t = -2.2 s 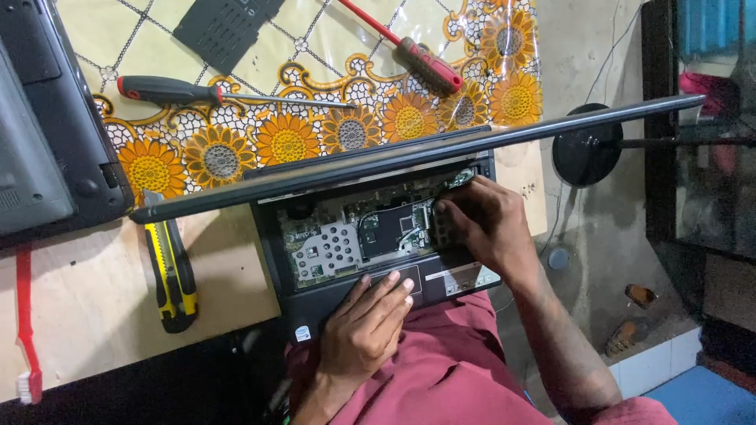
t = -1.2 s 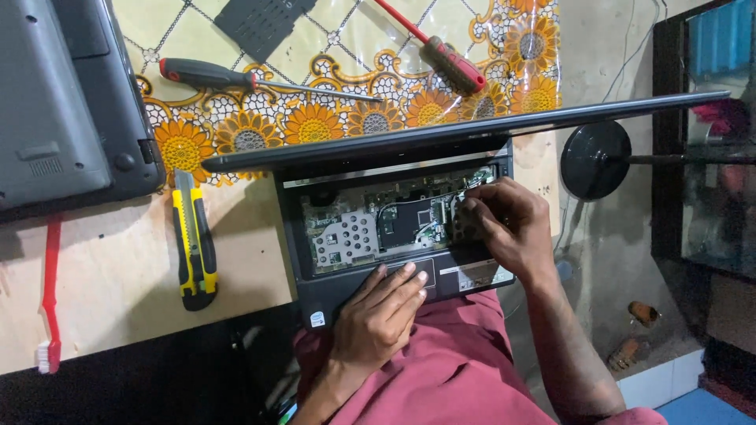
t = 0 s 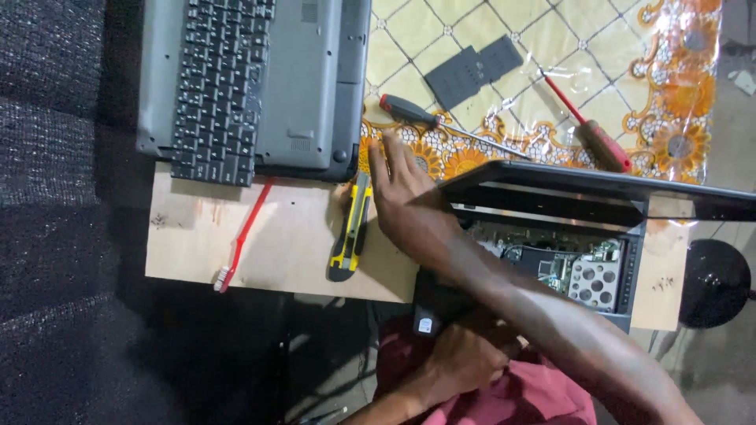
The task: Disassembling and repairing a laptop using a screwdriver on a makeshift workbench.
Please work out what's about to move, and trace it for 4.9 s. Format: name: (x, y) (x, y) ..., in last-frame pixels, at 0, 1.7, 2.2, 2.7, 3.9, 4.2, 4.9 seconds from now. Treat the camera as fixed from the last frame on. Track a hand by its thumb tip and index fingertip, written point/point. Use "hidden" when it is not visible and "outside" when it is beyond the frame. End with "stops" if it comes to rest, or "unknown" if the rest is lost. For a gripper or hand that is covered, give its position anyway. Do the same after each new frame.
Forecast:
red screwdriver with tan grip: (589, 130) (589, 130) (601, 130) outside outside (720, 332) (662, 332)
right hand: (374, 186)/(377, 140) (707, 154)/(712, 123) (611, 151)/(615, 132) outside outside (744, 345)/outside (707, 342)/(722, 330)

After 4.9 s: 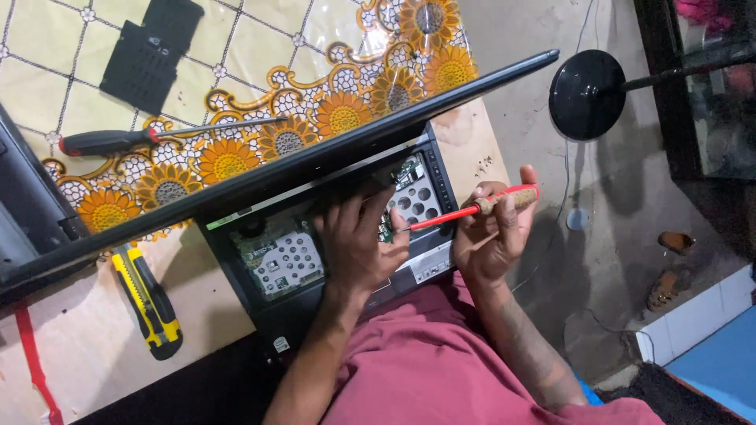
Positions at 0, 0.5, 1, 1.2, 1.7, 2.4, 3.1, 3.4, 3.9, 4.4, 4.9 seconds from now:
red screwdriver with tan grip: (478, 208) (494, 204) (479, 215) (480, 215) (473, 216) (480, 214) (482, 213) (483, 211) (485, 212) stops
right hand: (514, 196)/(531, 168) (489, 202)/(502, 192) (450, 208)/(487, 198) (454, 208)/(486, 199) (448, 210)/(479, 201) (459, 209)/(491, 199) stops

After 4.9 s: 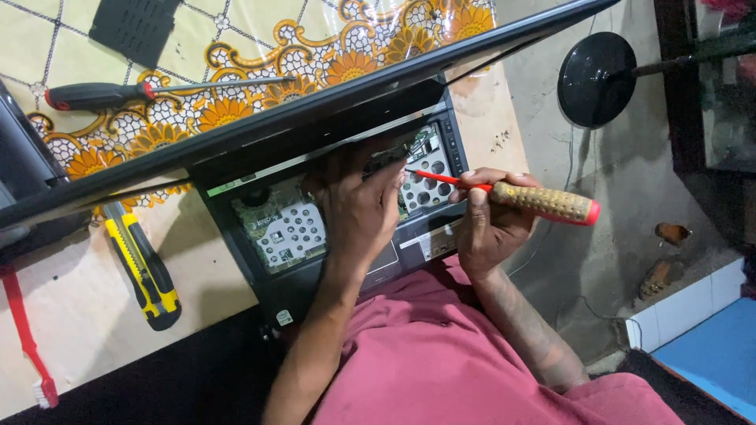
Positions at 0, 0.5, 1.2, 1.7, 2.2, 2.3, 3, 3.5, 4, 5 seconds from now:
red screwdriver with tan grip: (507, 194) (513, 196) (564, 234) (553, 227) (553, 228) (552, 230) (532, 223) (533, 220) (529, 236) (515, 245)
left hand: (394, 177)/(401, 164) (398, 177)/(403, 162) (435, 204)/(436, 199) (435, 207)/(437, 201) (436, 207)/(437, 201) (435, 207)/(437, 202) (445, 225)/(447, 193) stops
right hand: (475, 187)/(508, 175) (488, 189)/(521, 178) (537, 223)/(575, 216) (528, 217)/(560, 210) (524, 217)/(558, 211) (522, 219)/(555, 212) (638, 245)/(508, 207) (530, 243)/(615, 245) (533, 268)/(599, 277) (546, 292)/(581, 289)

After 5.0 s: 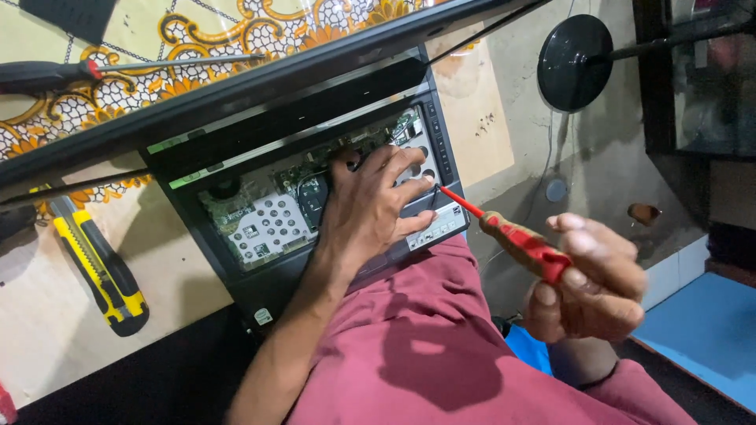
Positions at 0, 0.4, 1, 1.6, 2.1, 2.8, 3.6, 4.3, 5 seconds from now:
red screwdriver with tan grip: (508, 234) (501, 232) (505, 246) (508, 248) (504, 246) (501, 248) (516, 235) (537, 221) (560, 216)
left hand: (436, 214)/(430, 179) (432, 210)/(421, 182) (412, 202)/(411, 188) (420, 201)/(415, 199) (419, 205)/(415, 202) (418, 203)/(415, 207) (426, 228)/(431, 193) (429, 229)/(439, 218) (412, 259)/(418, 245)
right hand: (542, 283)/(579, 278) (533, 282)/(564, 282) (534, 300)/(568, 302) (522, 293)/(568, 299) (514, 301)/(562, 295) (504, 295)/(565, 293) (522, 267)/(593, 278) (546, 255)/(624, 258) (577, 248)/(652, 223)

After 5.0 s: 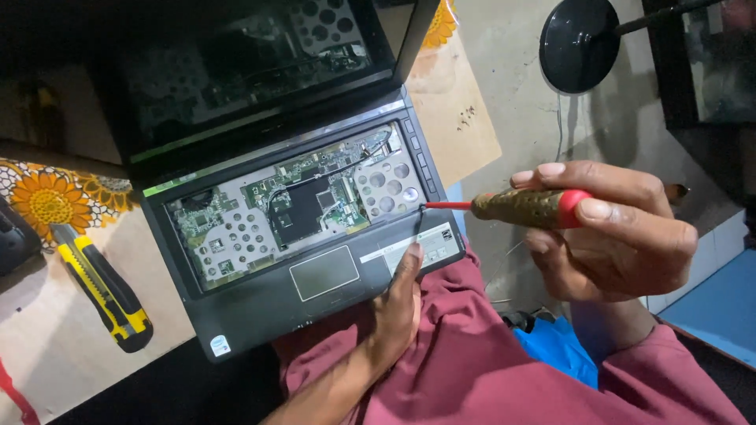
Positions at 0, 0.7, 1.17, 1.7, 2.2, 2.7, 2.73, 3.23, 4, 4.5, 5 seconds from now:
red screwdriver with tan grip: (510, 208) (496, 213) (495, 200) (479, 206) (483, 198) (516, 216) (525, 212) (602, 204) (563, 206) stops
black Acer laptop without keyboard: (283, 163) (287, 161) (289, 162) (285, 162) (280, 162) (254, 179) (251, 183) (208, 179) (215, 180) (248, 167) (250, 169)
left hand: (407, 261)/(417, 246) (412, 252)/(419, 238) (413, 258)/(422, 243) (414, 262)/(416, 240) (402, 266)/(410, 247) (385, 293)/(387, 267) (379, 287)/(383, 269) (370, 343)/(370, 327) (381, 292)/(375, 282) (474, 256)/(458, 248) (395, 288)/(397, 250)
right hand: (536, 240)/(599, 209) (549, 263)/(589, 226) (543, 224)/(582, 210) (496, 219)/(555, 219) (504, 243)/(546, 211) (519, 234)/(555, 226) (507, 235)/(555, 222) (600, 282)/(619, 230) (587, 267)/(582, 243) (546, 225)/(577, 237) (536, 254)/(583, 228)

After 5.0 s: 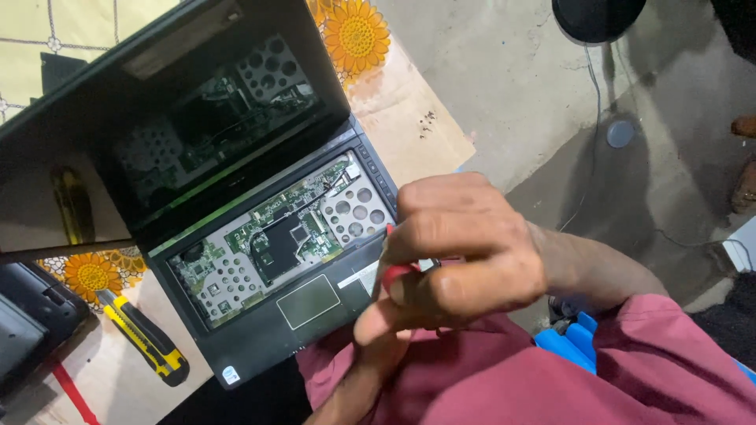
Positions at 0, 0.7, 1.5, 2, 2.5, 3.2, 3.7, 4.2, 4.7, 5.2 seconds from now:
red screwdriver with tan grip: (396, 270) (384, 269) (371, 285) (617, 202) (463, 259) (478, 253) (485, 237) (482, 239) (483, 232) (481, 268)
black Acer laptop without keyboard: (259, 202) (260, 203) (262, 198) (251, 209) (259, 198) (260, 183) (246, 196) (234, 203) (239, 196) (267, 188)
left hand: (395, 291)/(397, 254) (401, 286)/(412, 261) (411, 308)/(418, 291) (383, 280)/(386, 250) (366, 305)/(371, 257) (264, 380)/(200, 346) (231, 347)/(198, 327) (221, 361)/(188, 340) (216, 362)/(202, 340) (264, 348)/(253, 345)
right hand: (354, 319)/(412, 288) (348, 305)/(384, 295) (359, 290)/(414, 298) (673, 191)/(654, 148) (425, 302)/(405, 238) (435, 281)/(420, 226) (450, 255)/(440, 194) (450, 256)/(440, 186) (445, 265)/(438, 188) (448, 275)/(438, 190)

